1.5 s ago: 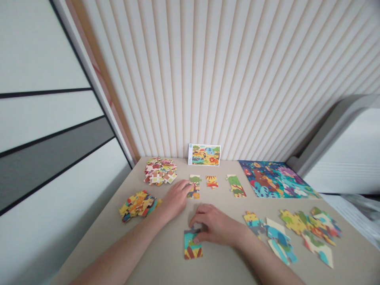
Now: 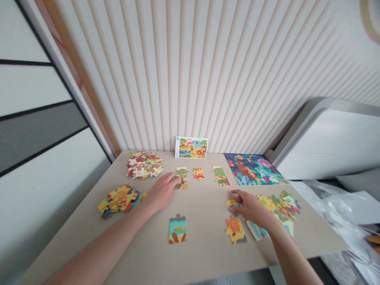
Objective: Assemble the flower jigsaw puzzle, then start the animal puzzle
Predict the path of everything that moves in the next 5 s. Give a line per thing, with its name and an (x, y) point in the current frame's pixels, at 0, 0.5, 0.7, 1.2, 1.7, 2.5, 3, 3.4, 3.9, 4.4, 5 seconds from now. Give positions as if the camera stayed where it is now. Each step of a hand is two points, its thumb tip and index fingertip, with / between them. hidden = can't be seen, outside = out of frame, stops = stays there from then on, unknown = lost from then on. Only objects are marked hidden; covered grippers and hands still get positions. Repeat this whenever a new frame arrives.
teal frog corner puzzle piece: (178, 230) (178, 230) (178, 230) (178, 230) (178, 230) (178, 229) (180, 218) stops
yellow, blue and gray puzzle piece: (234, 206) (228, 199) (206, 195) (181, 195) stops
right hand: (234, 208)/(232, 195) (226, 194)/(227, 192) (204, 187)/(207, 189) (187, 206)/(183, 197) (185, 203)/(182, 199) (182, 239)/(174, 222) (184, 227)/(180, 219) (185, 226)/(180, 217) (184, 224)/(181, 215) (184, 224)/(183, 217) (180, 224)/(182, 221)

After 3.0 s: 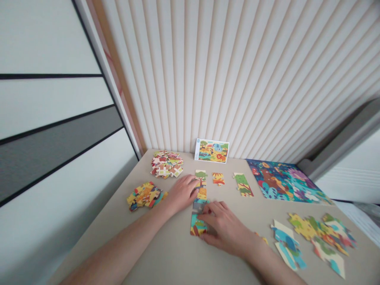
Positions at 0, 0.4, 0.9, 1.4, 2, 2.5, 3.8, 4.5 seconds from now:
right hand: (204, 235)/(200, 225) (204, 234)/(200, 223) (203, 231)/(201, 220) (203, 231)/(202, 223) (200, 231)/(202, 227) (210, 210)/(212, 214) (222, 193)/(223, 188) (251, 209)/(247, 199)

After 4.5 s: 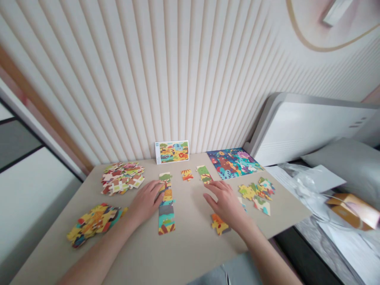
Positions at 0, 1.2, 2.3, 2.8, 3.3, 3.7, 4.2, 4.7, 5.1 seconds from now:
blue and green puzzle piece with cream edge: hidden (241, 217) (188, 181) (191, 189) (190, 190) (206, 196) stops
cream puzzle piece with green foliage: (262, 206) (262, 206) (262, 206) (262, 206) (262, 206) (262, 206) (263, 207) (236, 194) (176, 177)
right hand: (207, 194)/(204, 187) (244, 223)/(248, 215) (194, 177)/(194, 175) (195, 183)/(196, 177) (194, 190)/(195, 192) (209, 196)/(212, 198) (261, 209)/(268, 208) (242, 189)/(240, 184) (177, 172)/(175, 169)

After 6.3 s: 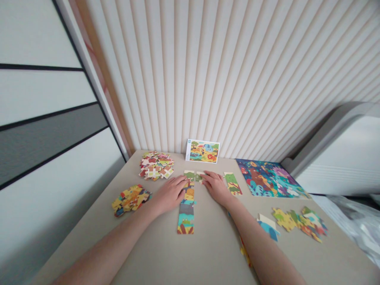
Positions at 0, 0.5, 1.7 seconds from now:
right hand: (205, 181)/(200, 175) (204, 181)/(201, 175) (234, 183)/(230, 181)

